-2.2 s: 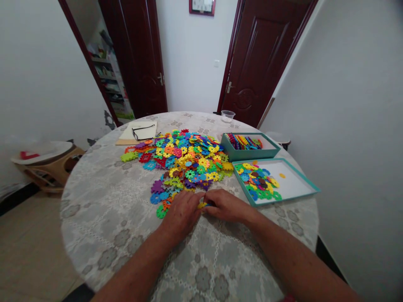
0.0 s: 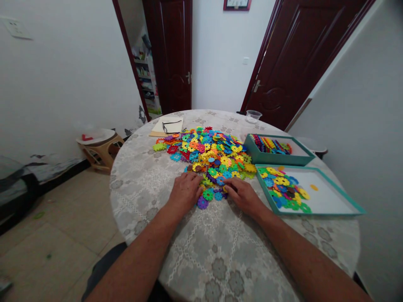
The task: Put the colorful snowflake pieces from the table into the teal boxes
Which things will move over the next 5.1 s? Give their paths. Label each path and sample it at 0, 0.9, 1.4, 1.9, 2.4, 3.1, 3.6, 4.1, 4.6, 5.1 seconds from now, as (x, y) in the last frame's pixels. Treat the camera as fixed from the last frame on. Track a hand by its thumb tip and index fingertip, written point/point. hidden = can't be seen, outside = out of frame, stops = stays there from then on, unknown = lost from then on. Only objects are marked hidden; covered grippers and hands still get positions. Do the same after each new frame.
bunch of purple and orange pieces: hidden hidden (226, 195) (229, 193) (231, 195) (228, 192) (226, 193) (214, 198) (217, 196) (224, 196)
left hand: (201, 188)/(204, 181) (202, 185)/(200, 187) (193, 186)/(201, 180) (192, 195)/(198, 190) (194, 197)/(200, 195) (199, 192)/(204, 188) (202, 180)/(200, 184) (212, 187)/(211, 196) (215, 195)/(214, 203) (205, 193)/(206, 194)
right hand: (226, 187)/(222, 184) (262, 172)/(257, 169) (224, 199)/(222, 193) (234, 195)/(230, 193) (235, 199)/(232, 195) (234, 192)/(232, 193) (227, 187)/(224, 190) (220, 190)/(219, 195) (219, 191)/(216, 185) (222, 190)/(221, 189)

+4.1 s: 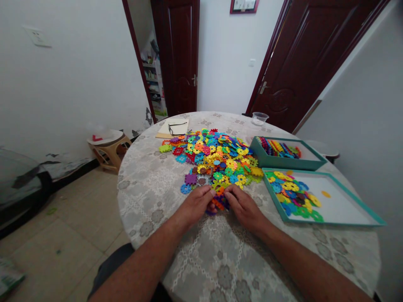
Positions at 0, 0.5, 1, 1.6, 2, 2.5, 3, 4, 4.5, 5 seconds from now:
bunch of purple and orange pieces: (220, 201) (223, 199) (230, 200) (230, 203) (231, 203) (230, 203) (231, 203) (220, 208) (265, 140) hidden
left hand: (218, 191)/(217, 199) (221, 199)/(219, 207) (211, 196)/(211, 197) (194, 206)/(194, 205) (188, 205)/(190, 197) (201, 207)/(203, 204) (210, 201)/(211, 201) (216, 192)/(217, 201) unknown
right hand: (226, 194)/(225, 199) (225, 195)/(222, 189) (228, 193)/(227, 193) (229, 196)/(228, 195) (229, 196)/(229, 195) (228, 197)/(229, 195) (229, 197)/(228, 196) (223, 199)/(222, 194) (261, 129)/(264, 130) (244, 167)/(241, 164)

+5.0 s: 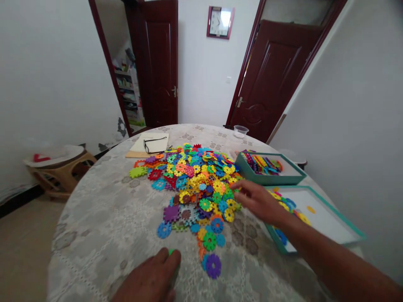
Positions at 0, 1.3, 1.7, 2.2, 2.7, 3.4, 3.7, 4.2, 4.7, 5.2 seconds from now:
round purple snowflake: (213, 266) (220, 236) (211, 238) (214, 253) (214, 256) (213, 254) (219, 249) (222, 244) (245, 238) (267, 233)
round green snowflake: (171, 252) (180, 258) (201, 249) (205, 243) (203, 245) (205, 248) (211, 245) (215, 237) (261, 189) hidden
left hand: (170, 288)/(180, 263) (183, 268)/(185, 257) (204, 256)/(205, 234) (206, 251)/(207, 239) (204, 252)/(204, 236) (210, 251)/(201, 256) (215, 249)/(208, 252) (220, 242)/(214, 246) (197, 231)/(199, 225) (198, 237)/(200, 227)
right hand: (235, 194)/(232, 190) (219, 246)/(211, 231) (212, 245)/(212, 238) (217, 263)/(216, 259) (215, 263)/(215, 255) (214, 261)/(212, 253) (218, 257)/(210, 237) (217, 250)/(222, 250) (265, 197)/(265, 197) (261, 206)/(253, 199)

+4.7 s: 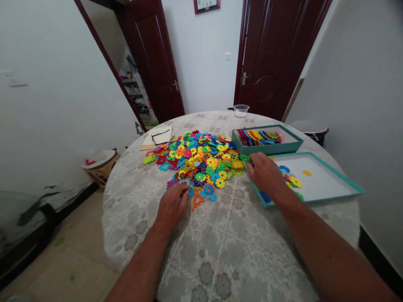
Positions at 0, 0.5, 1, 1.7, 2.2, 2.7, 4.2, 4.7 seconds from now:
round purple snowflake: (230, 198) (250, 193) (271, 188) stops
bunch of orange and blue snowflakes: hidden hidden hidden (214, 197) (213, 195) (199, 197) (208, 200) (208, 198)
left hand: (188, 193)/(191, 190) (192, 199)/(194, 192) (193, 198)/(193, 196) (191, 202)/(194, 199) (190, 203)/(193, 199) (194, 203)/(199, 197) (201, 203)/(199, 203) (196, 198)/(196, 201)
right hand: (248, 164)/(249, 165) (243, 172)/(238, 167) (210, 199)/(210, 194) (217, 194)/(213, 191) (214, 199)/(212, 194) (206, 199)/(203, 193) (209, 203)/(207, 200) (209, 197)/(208, 198)

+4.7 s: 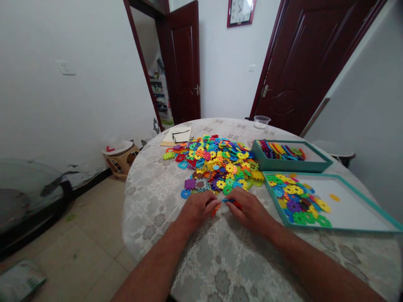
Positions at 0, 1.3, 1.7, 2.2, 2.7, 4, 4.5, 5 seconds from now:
bunch of orange and blue snowflakes: (232, 202) (305, 204) stops
gray-blue square gear pieces: (201, 185) (204, 184) (221, 198) (263, 159) (275, 155) stops
bunch of yellow-green gears: hidden hidden hidden (202, 188) (201, 188) (228, 204) (232, 196) (222, 203)
left hand: (216, 200)/(214, 203) (203, 186)/(202, 178) (216, 198)/(217, 188) (202, 194)/(204, 188) (200, 196)/(200, 189) (209, 196)/(213, 192) (208, 194)/(209, 197) (215, 197)/(216, 202)
right hand: (230, 201)/(228, 202) (230, 204)/(223, 196) (225, 205)/(221, 190) (262, 166)/(261, 164) (252, 178)/(249, 174) (231, 200)/(226, 198) (233, 194)/(230, 186) (228, 201)/(222, 194)

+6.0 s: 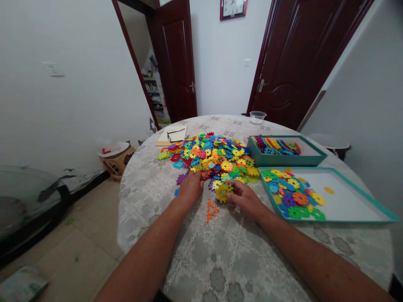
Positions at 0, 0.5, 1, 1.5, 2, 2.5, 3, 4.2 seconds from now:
orange triangle piece: (212, 211) (212, 211) (212, 211) (213, 208) (215, 206) (216, 204) (211, 210) (209, 208)
bunch of yellow-green gears: (224, 192) (227, 188) (223, 192) (246, 174) (272, 153) hidden hidden hidden
yellow triangle piece: hidden hidden (235, 212) (235, 212) (229, 204) (225, 200) hidden (204, 179)
left hand: (202, 182)/(202, 179) (204, 178)/(206, 180) (216, 187)/(218, 193) (230, 219)/(234, 206) (222, 211)/(230, 204) (218, 205)/(225, 199) (211, 196)/(217, 186) (204, 182)/(205, 177)
right hand: (226, 195)/(222, 184) (229, 190)/(226, 185) (227, 193)/(223, 185) (248, 179)/(242, 170) (274, 157)/(279, 147) (265, 167)/(262, 162) (257, 177)/(252, 176) (219, 205)/(216, 200)

